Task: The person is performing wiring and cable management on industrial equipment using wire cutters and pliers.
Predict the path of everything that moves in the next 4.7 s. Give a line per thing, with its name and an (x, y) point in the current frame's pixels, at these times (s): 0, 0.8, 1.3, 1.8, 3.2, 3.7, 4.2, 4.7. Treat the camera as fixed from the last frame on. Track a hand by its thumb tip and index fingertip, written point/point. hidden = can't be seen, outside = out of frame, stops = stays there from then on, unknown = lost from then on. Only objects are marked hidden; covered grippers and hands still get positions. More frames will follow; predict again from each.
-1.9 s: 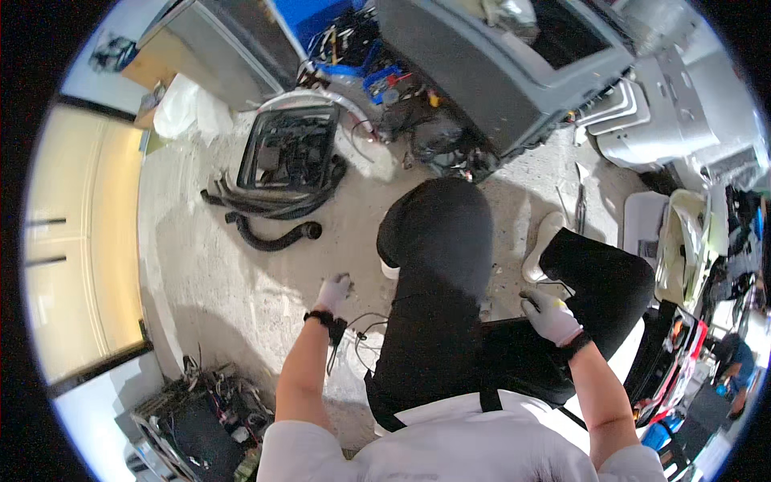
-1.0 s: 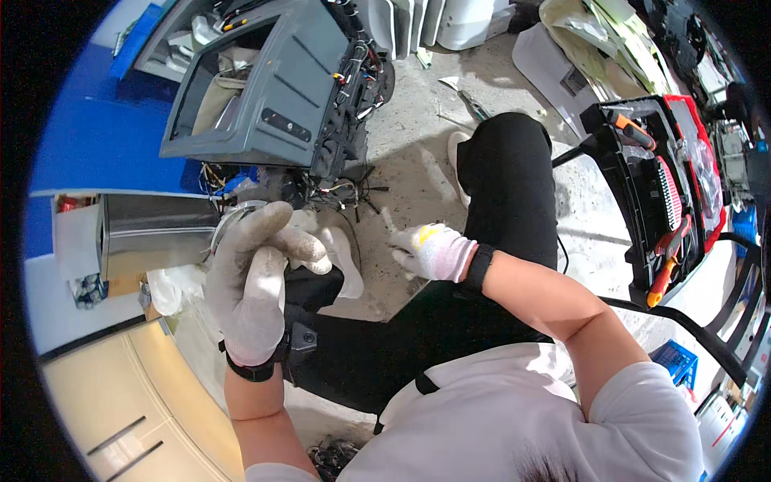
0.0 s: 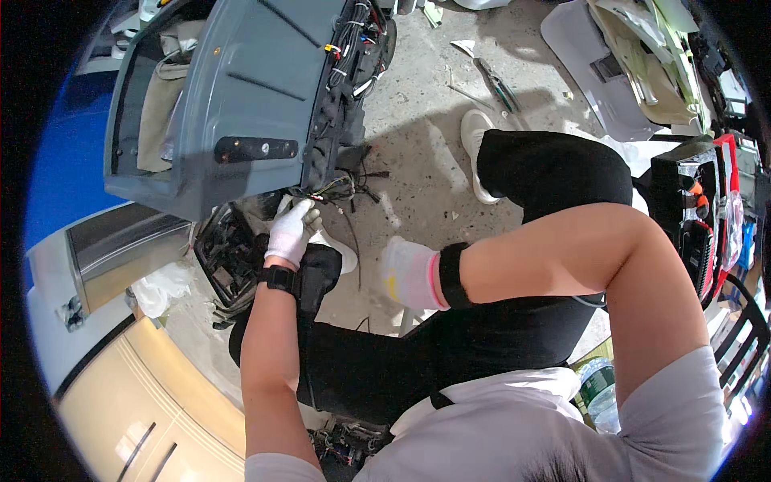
bundle of black and yellow wires with connectors: (328, 192) (347, 227) (347, 223) (352, 216) (326, 215) (311, 213) (289, 222) (320, 201)
left hand: (306, 201)/(304, 196) (326, 211)/(330, 209) (328, 212)/(339, 208) (351, 224)/(354, 211) (295, 211)/(284, 200) (285, 206)/(273, 212) (267, 197)/(262, 191) (310, 191)/(291, 168)
right hand: (410, 290)/(410, 284) (407, 283)/(405, 276) (389, 243)/(364, 210) (378, 223)/(375, 202) (375, 221)/(369, 213) (343, 218)/(341, 206) (333, 223)/(334, 219) (369, 202)/(369, 190)

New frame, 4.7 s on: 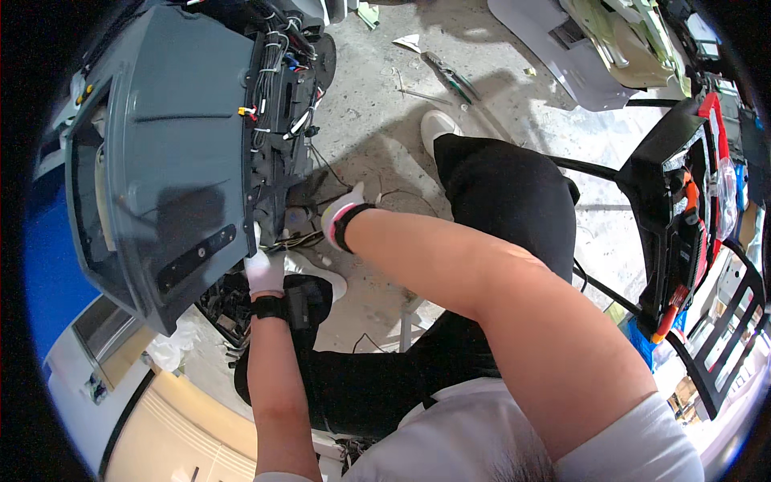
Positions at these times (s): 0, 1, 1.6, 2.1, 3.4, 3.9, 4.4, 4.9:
bundle of black and yellow wires with connectors: (298, 241) (314, 243) (315, 286) (315, 302) (289, 305) (317, 310) (317, 296) (326, 286)
left hand: (285, 235)/(261, 214) (277, 237)/(263, 231) (287, 278)/(290, 269) (323, 309)/(340, 294) (256, 305)/(265, 295) (324, 304)/(319, 293) (299, 303)/(307, 292) (321, 309)/(328, 286)
right hand: (345, 236)/(342, 221) (367, 229)/(370, 227) (374, 349)/(378, 312) (367, 331)/(360, 321) (347, 331)/(340, 314) (384, 382)/(364, 365) (398, 329)/(385, 318) (301, 251)/(313, 236)

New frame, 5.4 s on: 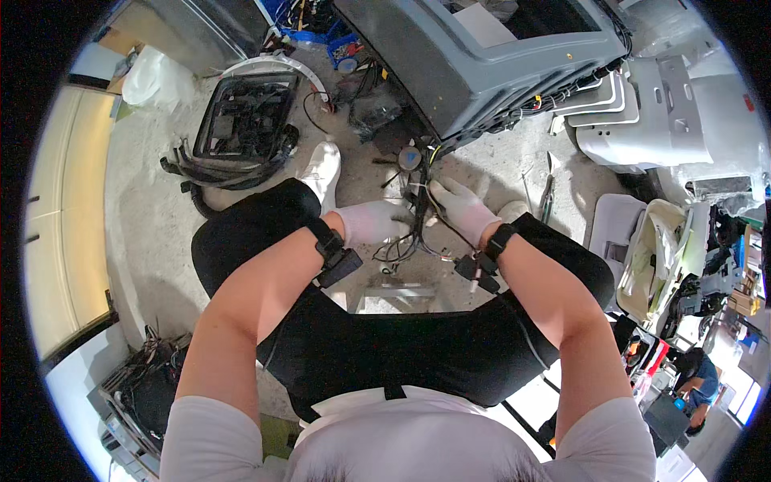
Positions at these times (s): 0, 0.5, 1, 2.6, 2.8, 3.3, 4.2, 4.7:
bundle of black and yellow wires with connectors: (420, 207) (405, 203) (400, 199) (438, 208) (418, 179) (423, 173) (459, 186) (441, 182)
long black cable with plug: hidden hidden hidden (443, 225) (415, 216) (406, 225) (506, 260) (617, 201)
left hand: (411, 225)/(406, 215) (415, 179)/(407, 178) (422, 171)/(413, 184) (444, 257)/(429, 245) (406, 182)/(391, 184) (422, 146)/(416, 135) (476, 381)/(471, 378) (446, 220)/(431, 207)
right hand: (431, 185)/(429, 187) (427, 182)/(428, 182) (454, 168)/(454, 164) (430, 159)/(446, 152) (426, 136)/(431, 151) (426, 152)/(432, 156) (485, 205)/(475, 196) (635, 232)/(615, 232)

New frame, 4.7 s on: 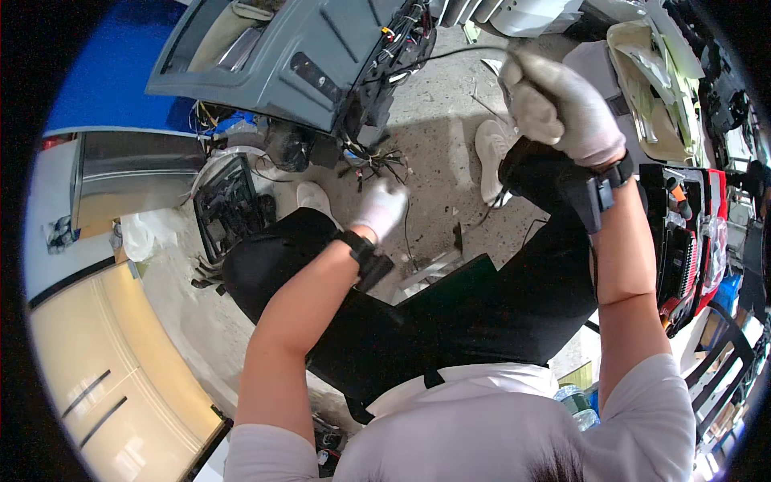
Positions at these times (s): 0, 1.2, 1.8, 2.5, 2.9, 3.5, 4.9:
bundle of black and yellow wires with connectors: (377, 160) (354, 196) (363, 193) (361, 193) (359, 190) stops
long black cable with plug: (476, 49) (408, 171) (358, 110) stops
left hand: (402, 188)/(389, 186) (345, 188)/(354, 175) (357, 192)/(361, 184) (360, 191)/(360, 193) (360, 191)/(357, 194) (356, 188)/(354, 194) (354, 184)/(353, 181)
right hand: (531, 60)/(505, 79) (416, 149)/(428, 147) (368, 186)/(379, 181) (364, 191)/(371, 188) (362, 188)/(377, 186) (365, 191)/(375, 186) (364, 177)/(375, 161)

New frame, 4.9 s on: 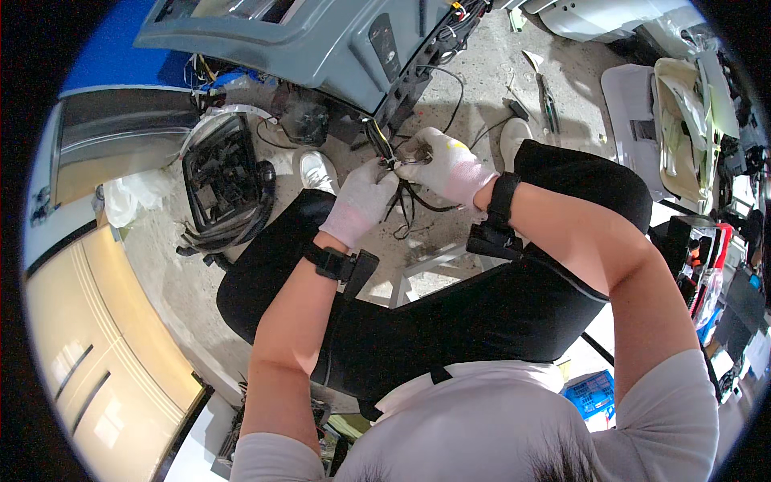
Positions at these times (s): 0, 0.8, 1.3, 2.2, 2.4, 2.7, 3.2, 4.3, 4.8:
bundle of black and yellow wires with connectors: (396, 175) (396, 174) (397, 174) (386, 171) (382, 172) (380, 167) (365, 158) stops
left hand: (394, 174)/(389, 166) (395, 176)/(387, 167) (402, 173)/(388, 170) (386, 167)/(377, 173) (379, 164)/(371, 174) (373, 162)/(369, 166) (361, 164)/(363, 165) (363, 167)/(365, 170) (362, 171)/(359, 173)
right hand: (406, 167)/(418, 148) (399, 171)/(407, 163) (401, 168)/(414, 157) (402, 174)/(403, 164) (399, 186)/(392, 167) (399, 183)/(390, 164) (382, 180)/(383, 170) (385, 180)/(388, 168) (375, 146)/(367, 130)

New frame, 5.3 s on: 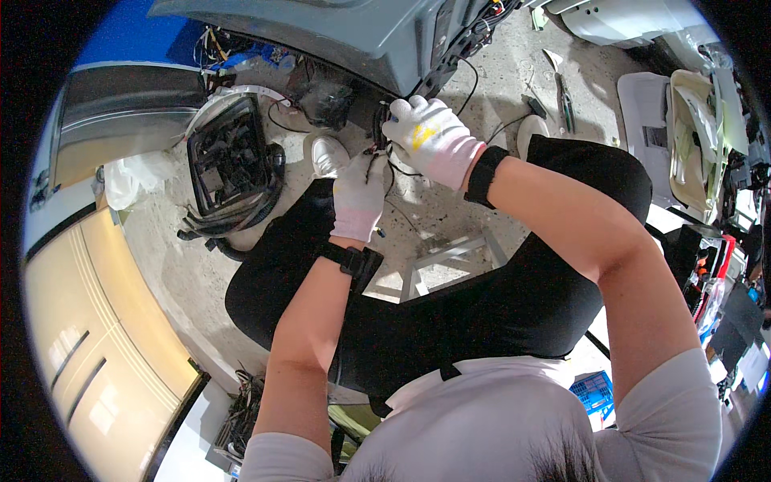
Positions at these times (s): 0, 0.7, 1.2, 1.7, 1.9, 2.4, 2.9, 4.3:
bundle of black and yellow wires with connectors: (385, 149) (390, 149) (394, 151) (399, 153) (400, 154) (397, 159) (406, 160) (397, 158)
left hand: (381, 159)/(375, 156) (387, 157)/(378, 154) (395, 158)/(386, 162) (396, 152)/(391, 147) (397, 152)/(393, 147) (396, 158)/(393, 155) (399, 165)/(401, 162) (397, 170)/(403, 155)
right hand: (402, 140)/(399, 131) (403, 157)/(406, 143) (406, 157)/(407, 149) (412, 156)/(414, 151) (416, 150)/(416, 144) (413, 133)/(415, 128) (421, 179)/(425, 166) (420, 129)/(423, 120)

